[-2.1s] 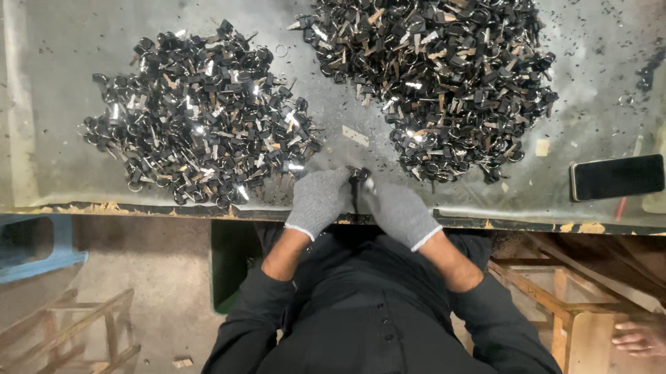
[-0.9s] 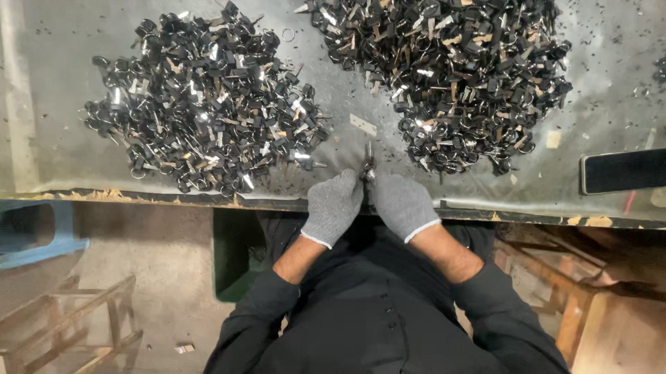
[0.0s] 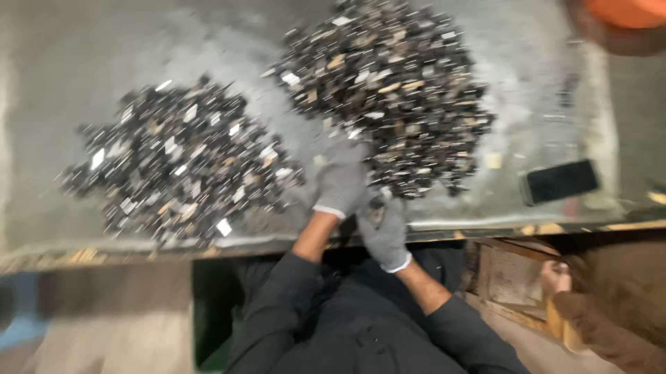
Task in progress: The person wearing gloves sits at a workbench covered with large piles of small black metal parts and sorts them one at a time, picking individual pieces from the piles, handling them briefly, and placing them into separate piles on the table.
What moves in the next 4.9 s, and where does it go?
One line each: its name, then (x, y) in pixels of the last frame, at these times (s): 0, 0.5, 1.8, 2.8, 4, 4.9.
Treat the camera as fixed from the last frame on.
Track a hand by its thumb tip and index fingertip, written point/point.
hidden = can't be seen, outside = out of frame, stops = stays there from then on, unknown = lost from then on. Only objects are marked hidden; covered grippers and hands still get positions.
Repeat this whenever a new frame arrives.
small metal trimming blade: (383, 195) hidden (351, 211) (350, 206) (345, 215) (356, 204)
black-headed keys on a ring: hidden (355, 223) (348, 199) (339, 197) stops
left hand: (365, 165)/(368, 144) (349, 235)/(352, 228) (333, 212)/(334, 203) (332, 211)/(335, 201) (330, 213)/(331, 201) (340, 235)/(335, 219)
right hand: (358, 209)/(376, 189) (356, 228)/(359, 220) (347, 220)/(355, 215) (352, 211)/(351, 193) (360, 221)/(360, 213) (352, 217)/(357, 187)

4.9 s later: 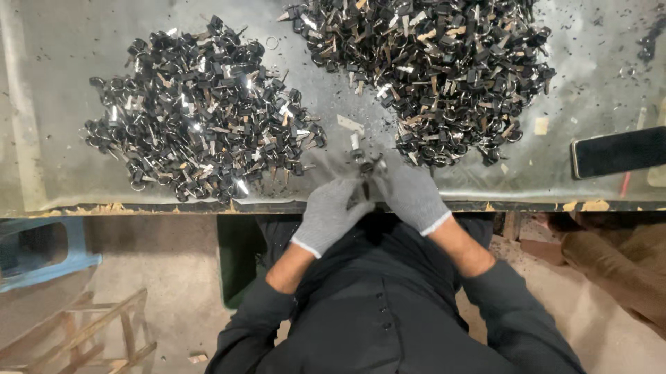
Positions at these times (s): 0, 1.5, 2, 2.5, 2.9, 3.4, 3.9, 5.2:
small metal trimming blade: (381, 166) (366, 170) (369, 172) (366, 179) (367, 183) (370, 176) (384, 177) (382, 177)
left hand: (362, 197)/(358, 181) (354, 177)/(353, 171) (348, 175)/(348, 161) (353, 183)/(352, 173) (353, 184)/(349, 187) (352, 182)/(344, 183) (334, 102)/(334, 97) (363, 174)/(355, 156)
right hand: (376, 179)/(383, 147) (378, 179)/(378, 172) (375, 178)/(378, 159) (374, 185)/(379, 179) (368, 193)/(374, 183) (373, 184)/(378, 162) (373, 186)/(382, 163) (376, 187)/(388, 174)

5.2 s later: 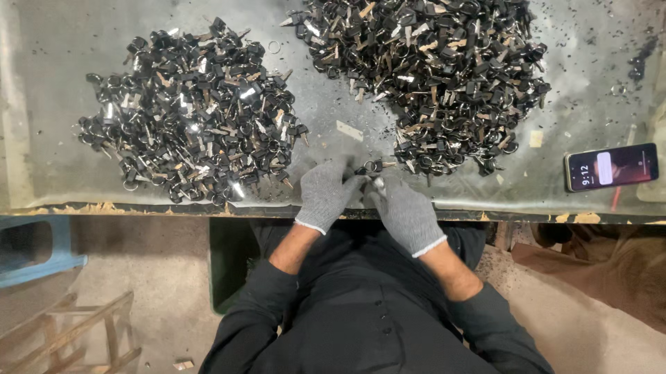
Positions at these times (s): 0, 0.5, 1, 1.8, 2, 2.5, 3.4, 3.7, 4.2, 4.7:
small metal trimming blade: (379, 184) (369, 172) (366, 173) (365, 178) (364, 178) (365, 176) (370, 170) (371, 168) (366, 185) (381, 179)
left hand: (361, 180)/(353, 162) (356, 177)/(355, 172) (355, 177)/(358, 170) (350, 183)/(355, 175) (348, 184)/(353, 176) (354, 185)/(354, 177) (351, 188)/(366, 169) (351, 181)/(352, 160) (355, 191)/(353, 183) (356, 181)/(347, 181)
right hand: (373, 194)/(385, 181) (376, 180)/(383, 175) (371, 184)/(376, 177) (371, 188)/(375, 181) (371, 192)/(375, 183) (376, 184)/(376, 174) (376, 190)/(378, 174) (366, 180)/(373, 160) (372, 194)/(380, 188) (379, 190)/(386, 174)

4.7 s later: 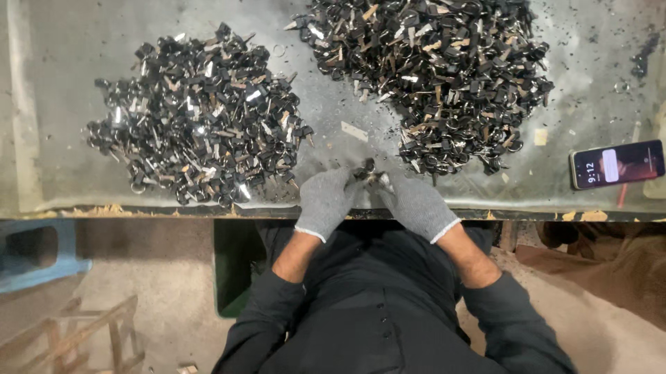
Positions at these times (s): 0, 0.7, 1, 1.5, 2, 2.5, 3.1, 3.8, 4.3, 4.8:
small metal trimming blade: (384, 181) (387, 176) (373, 185) (372, 186) (369, 185) (371, 182) (380, 191) (373, 184) (405, 187) (383, 183)
black-headed keys on a ring: (366, 171) (371, 170) (361, 176) (367, 172) (367, 174) (364, 171) (373, 183) (359, 173) hidden hidden
black-headed keys on a ring: hidden hidden hidden hidden hidden hidden hidden hidden (400, 150) (372, 169)
left hand: (360, 183)/(350, 183) (362, 177)/(366, 164) (358, 185)/(357, 167) (356, 188)/(359, 175) (352, 194)/(359, 182) (355, 190)/(356, 182) (349, 196)/(354, 186) (344, 182)/(338, 188) (397, 150)/(402, 138) (362, 180)/(355, 167)
right hand: (382, 192)/(390, 176) (381, 188)/(394, 185) (365, 193)/(371, 184) (371, 198)/(377, 171) (373, 194)/(380, 179) (369, 193)/(376, 181) (386, 200)/(391, 196) (374, 196)/(382, 194) (395, 192)/(407, 174) (383, 193)/(391, 164)

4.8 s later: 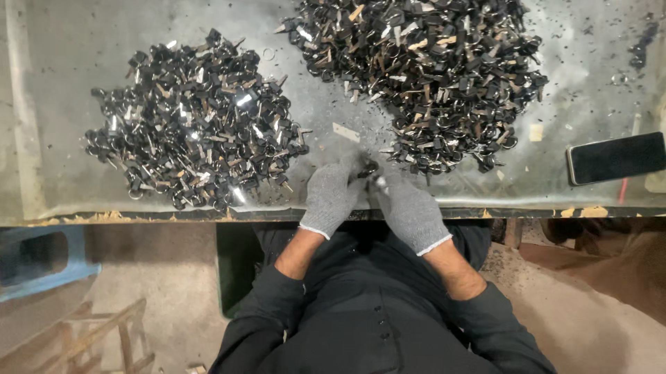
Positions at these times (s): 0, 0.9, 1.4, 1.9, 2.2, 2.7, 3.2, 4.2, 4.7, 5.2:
small metal trimming blade: (381, 183) (382, 173) (372, 187) (379, 182) (386, 186) (387, 185) (385, 174) (381, 173) (373, 177) (366, 181)
left hand: (360, 180)/(352, 167) (363, 189)/(361, 177) (360, 194)/(359, 187) (362, 191)/(358, 185) (361, 185)/(358, 183) (364, 169)/(366, 155) (360, 176)/(370, 157) (365, 175)/(366, 163) (359, 179)/(363, 168) (352, 185)/(364, 171)
right hand: (381, 193)/(389, 163) (376, 187)/(386, 171) (382, 193)/(390, 185) (379, 191)/(383, 159) (378, 197)/(388, 178) (385, 194)/(397, 179) (380, 189)/(389, 175) (378, 179)/(383, 166) (380, 184)/(380, 159) (373, 196)/(376, 187)

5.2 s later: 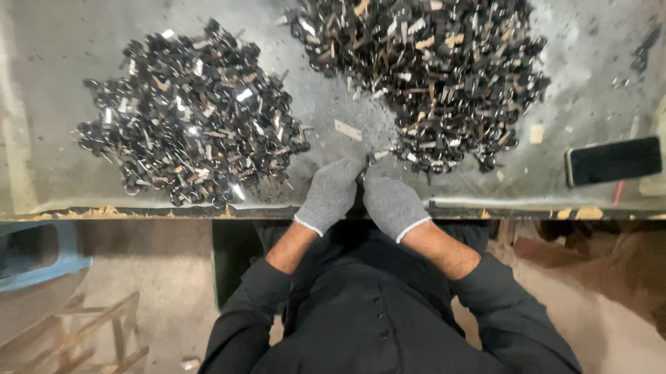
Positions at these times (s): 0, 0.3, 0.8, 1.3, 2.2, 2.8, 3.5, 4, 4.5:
small metal trimming blade: (364, 177) (381, 165) (369, 180) (375, 171) (370, 173) (369, 182) (374, 190) (384, 173) (377, 173)
black-headed keys on a ring: hidden hidden hidden hidden hidden hidden (386, 153) (378, 160) (372, 170)
left hand: (351, 180)/(363, 166) (354, 175)/(347, 141) (355, 176)/(361, 157) (355, 181)/(361, 168) (355, 180)/(353, 178) (357, 140)/(357, 148) (382, 158)/(372, 148) (375, 171)/(374, 146) (361, 180)/(366, 169)
right hand: (371, 192)/(375, 182) (374, 176)/(380, 152) (385, 187)/(384, 177) (379, 179)/(384, 166) (379, 180)/(381, 163) (375, 192)/(383, 168) (379, 200)/(384, 185) (384, 189)/(391, 179) (381, 185)/(390, 177)

